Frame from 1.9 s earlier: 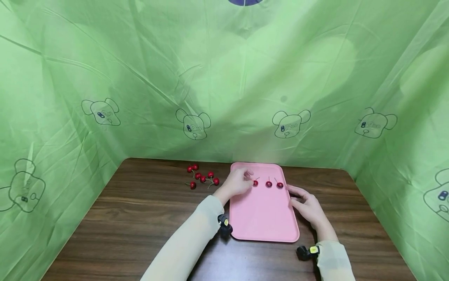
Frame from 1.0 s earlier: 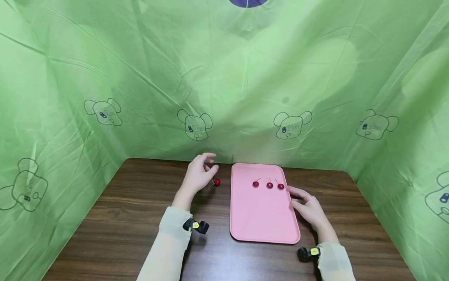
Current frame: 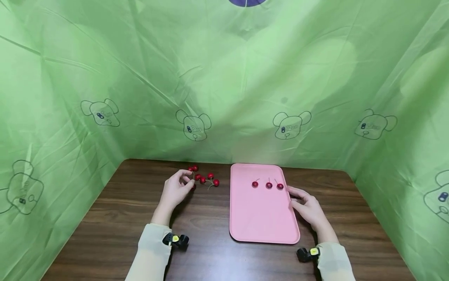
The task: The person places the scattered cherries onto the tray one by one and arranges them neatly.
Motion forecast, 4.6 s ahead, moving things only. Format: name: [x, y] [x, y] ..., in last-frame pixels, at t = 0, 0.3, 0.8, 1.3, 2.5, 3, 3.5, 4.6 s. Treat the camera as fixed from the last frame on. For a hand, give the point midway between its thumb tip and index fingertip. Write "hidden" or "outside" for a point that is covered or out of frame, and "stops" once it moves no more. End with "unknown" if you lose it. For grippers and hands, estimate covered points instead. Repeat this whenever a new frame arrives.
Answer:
red cherry with stem: [194, 187] [193, 186] [193, 185] [192, 185] [192, 182] [192, 182] [193, 179] [237, 174]
left hand: [190, 178] [189, 181] [192, 185] [191, 187] [191, 185] [192, 183] [192, 179] [236, 176]

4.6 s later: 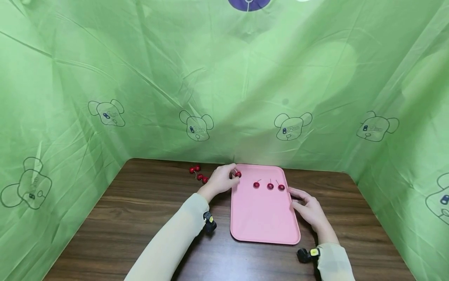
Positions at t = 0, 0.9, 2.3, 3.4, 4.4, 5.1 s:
red cherry with stem: [239, 174] [243, 182] stops
left hand: [238, 176] [243, 185] [233, 172] [201, 177] [198, 179] [200, 181]

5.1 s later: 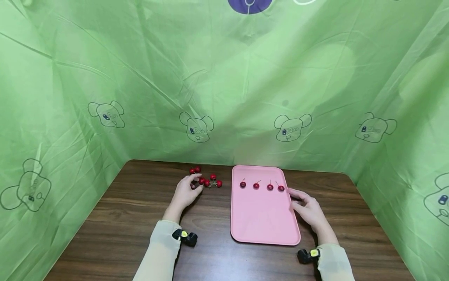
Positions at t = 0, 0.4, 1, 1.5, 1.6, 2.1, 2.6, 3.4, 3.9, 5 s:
red cherry with stem: [201, 181] [202, 183] [203, 184] [203, 184] [203, 184] [203, 185] [203, 186] [199, 190] [201, 192] [209, 188]
left hand: [200, 182] [201, 184] [202, 185] [201, 185] [201, 185] [201, 184] [202, 187] [200, 190] [199, 193] [209, 191]

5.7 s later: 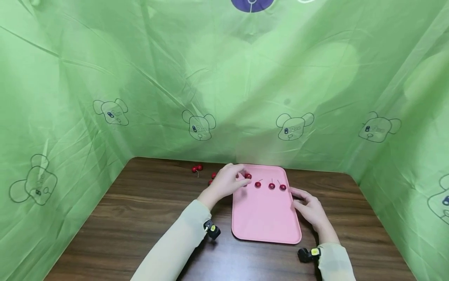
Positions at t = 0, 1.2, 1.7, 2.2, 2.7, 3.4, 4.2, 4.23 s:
red cherry with stem: [248, 176] [281, 197] [281, 200] stops
left hand: [249, 179] [283, 200] [286, 203] [286, 205] [283, 195] [252, 171] [206, 173] [206, 173]

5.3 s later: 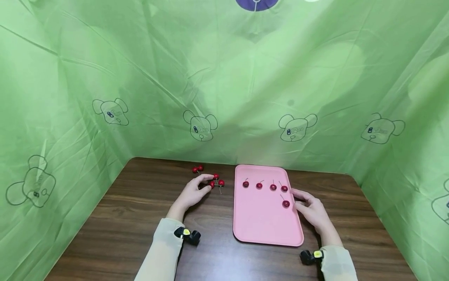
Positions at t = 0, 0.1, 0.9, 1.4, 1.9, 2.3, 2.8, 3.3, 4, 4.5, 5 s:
red cherry with stem: [213, 184] [212, 184] [211, 186] [211, 189] [212, 189] [212, 189] [213, 190] [213, 190] [212, 188] [213, 182] [222, 180]
left hand: [210, 183] [211, 184] [209, 185] [210, 189] [211, 191] [211, 191] [211, 191] [211, 192] [211, 190] [212, 185] [222, 183]

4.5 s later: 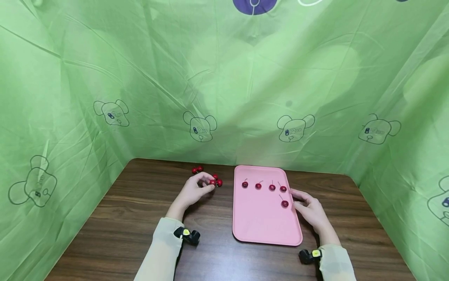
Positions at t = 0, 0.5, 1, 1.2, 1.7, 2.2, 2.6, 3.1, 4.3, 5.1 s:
red cherry with stem: [213, 182] [221, 180] [238, 181] [249, 185] [266, 193] [270, 200] [273, 200] stops
left hand: [212, 185] [221, 183] [238, 184] [249, 186] [267, 196] [271, 203] [273, 203] [274, 204] [274, 202] [257, 184]

